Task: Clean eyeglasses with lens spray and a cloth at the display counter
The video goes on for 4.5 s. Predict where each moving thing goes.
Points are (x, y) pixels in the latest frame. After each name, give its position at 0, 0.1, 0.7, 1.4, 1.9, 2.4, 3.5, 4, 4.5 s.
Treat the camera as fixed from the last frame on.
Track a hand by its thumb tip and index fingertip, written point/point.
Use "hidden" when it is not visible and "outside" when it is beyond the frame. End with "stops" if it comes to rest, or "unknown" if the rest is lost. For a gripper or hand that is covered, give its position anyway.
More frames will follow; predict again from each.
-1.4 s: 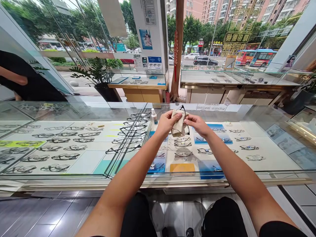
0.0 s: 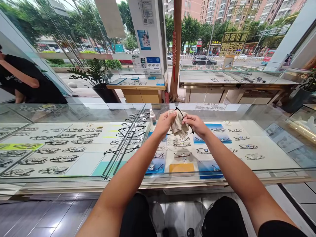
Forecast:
black-framed eyeglasses: (184, 119) (183, 119) (185, 119) (185, 119) (182, 120) (181, 122) (190, 116) (196, 111) (193, 113)
beige cleaning cloth: (179, 124) (179, 124) (180, 124) (179, 124) (178, 126) (176, 127) (181, 120) (199, 151) (198, 153)
left hand: (179, 111)/(179, 116) (183, 116)/(179, 116) (181, 116)/(181, 115) (180, 114)/(181, 116) (179, 111)/(178, 118) (181, 114)/(178, 118) (175, 108)/(177, 114) (197, 144)/(197, 141) (186, 119)/(184, 123)
right hand: (182, 120)/(183, 124) (182, 120)/(183, 124) (184, 119)/(185, 122) (183, 118)/(185, 122) (181, 121)/(182, 125) (180, 122)/(180, 126) (190, 111)/(190, 115) (196, 106)/(197, 109) (193, 109)/(193, 113)

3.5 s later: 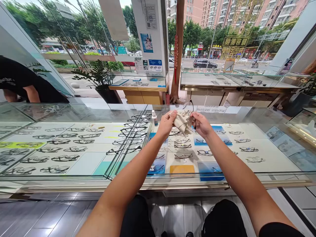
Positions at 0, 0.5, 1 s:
black-framed eyeglasses: (192, 117) (198, 112) (194, 114)
beige cleaning cloth: (182, 122) (200, 153) (199, 155)
left hand: (178, 110)/(179, 116) (199, 145)/(198, 142) (187, 120)/(186, 125)
right hand: (191, 113)/(191, 117) (198, 107)/(198, 111) (195, 111)/(195, 114)

